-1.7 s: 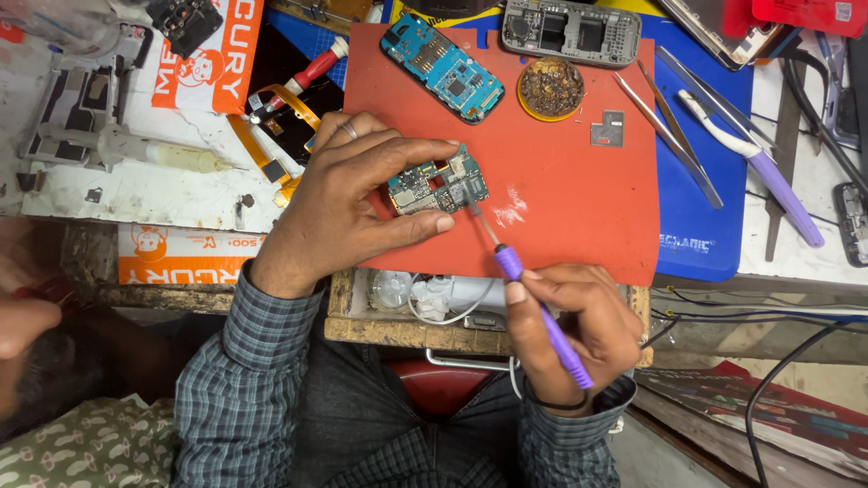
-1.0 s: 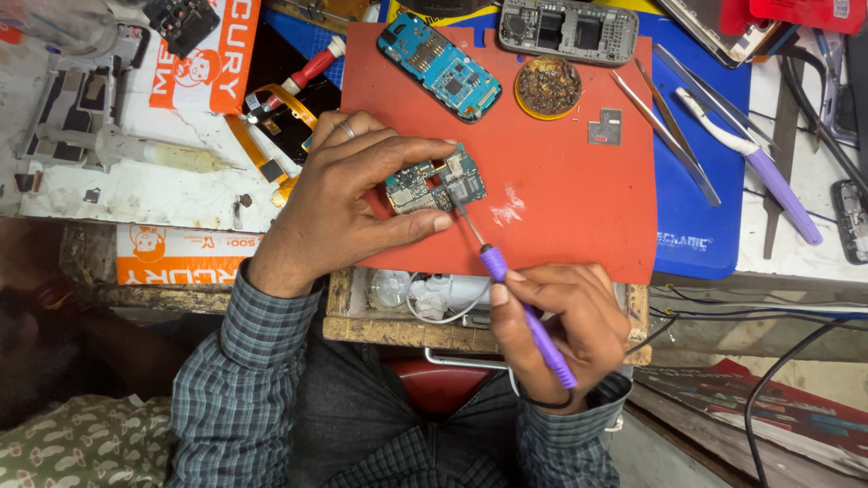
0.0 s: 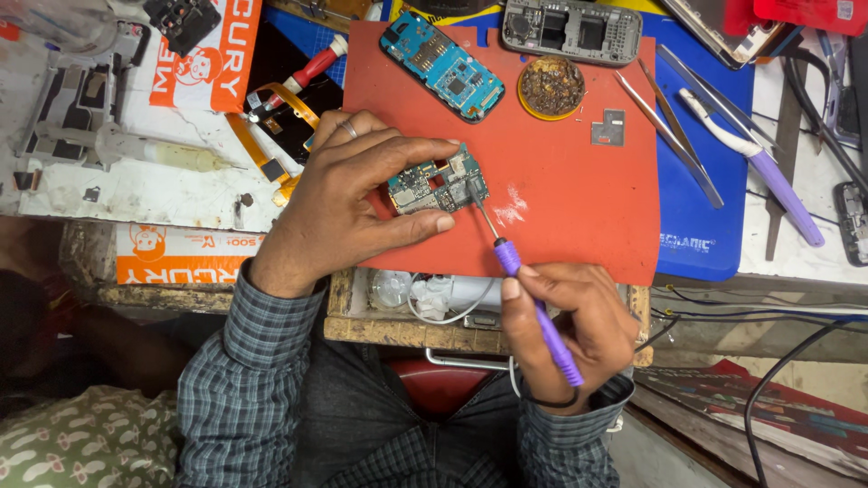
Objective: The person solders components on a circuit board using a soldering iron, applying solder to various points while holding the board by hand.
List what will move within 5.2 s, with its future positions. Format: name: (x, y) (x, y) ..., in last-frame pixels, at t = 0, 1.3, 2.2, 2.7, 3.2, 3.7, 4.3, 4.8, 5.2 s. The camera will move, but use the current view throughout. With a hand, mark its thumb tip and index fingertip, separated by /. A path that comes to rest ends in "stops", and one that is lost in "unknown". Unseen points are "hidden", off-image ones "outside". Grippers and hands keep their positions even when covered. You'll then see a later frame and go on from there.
purple soldering iron: (532, 298) (616, 213) (596, 213) (598, 210) (597, 204) (600, 206) (603, 201) (600, 203) (602, 211)
small dark green circuit board: (438, 182) (421, 194) (433, 182) stops
left hand: (448, 230)/(450, 150) (414, 222)/(430, 160) (426, 208)/(442, 149) stops
right hand: (511, 278)/(527, 278) (605, 203)/(600, 194) (580, 215)/(576, 201) (583, 219)/(583, 203) (589, 211)/(590, 193) (591, 212)/(589, 194) (592, 206)/(592, 187) (592, 208)/(592, 189) (591, 218)/(584, 201)

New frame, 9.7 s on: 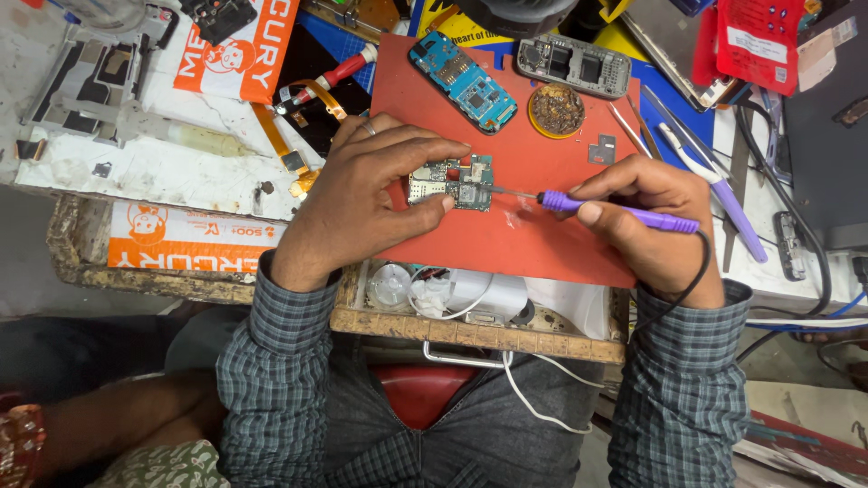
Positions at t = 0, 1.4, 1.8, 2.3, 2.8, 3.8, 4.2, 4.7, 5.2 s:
purple soldering iron: (595, 210) (594, 207) (594, 211) (588, 216) (586, 215) (578, 219) stops
right hand: (587, 209)/(585, 198) (586, 213)/(584, 202) (585, 210)/(583, 200) (579, 218)/(576, 205) (576, 219)/(574, 205) (569, 227)/(567, 214) stops

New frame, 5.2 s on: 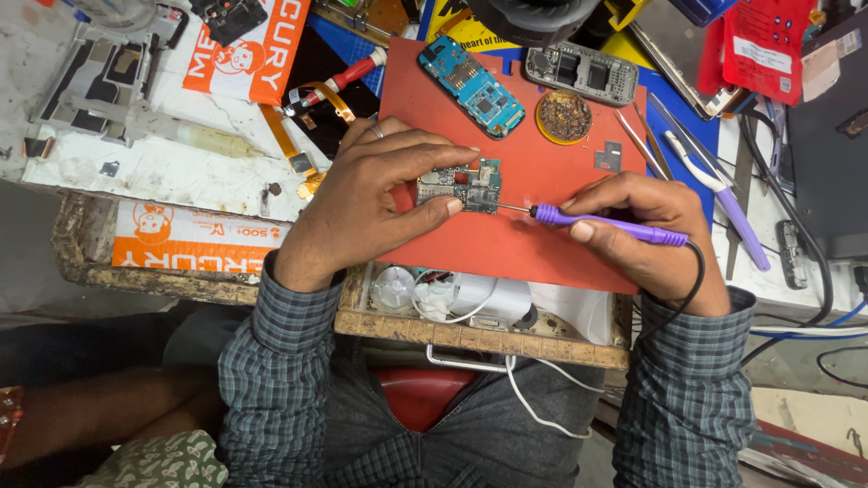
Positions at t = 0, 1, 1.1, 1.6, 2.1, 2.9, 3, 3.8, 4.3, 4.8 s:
purple soldering iron: (589, 224) (587, 226) (586, 227) (588, 220) (588, 218) (590, 219) (589, 217) (597, 217) (598, 211) (596, 204)
right hand: (578, 231)/(575, 217) (575, 236)/(573, 220) (576, 235)/(572, 218) (579, 231)/(573, 214) (579, 229)/(573, 212) (581, 224)/(576, 211) (583, 224)/(578, 208) (589, 215)/(585, 208) (589, 211)/(578, 202) (587, 202)/(581, 195)

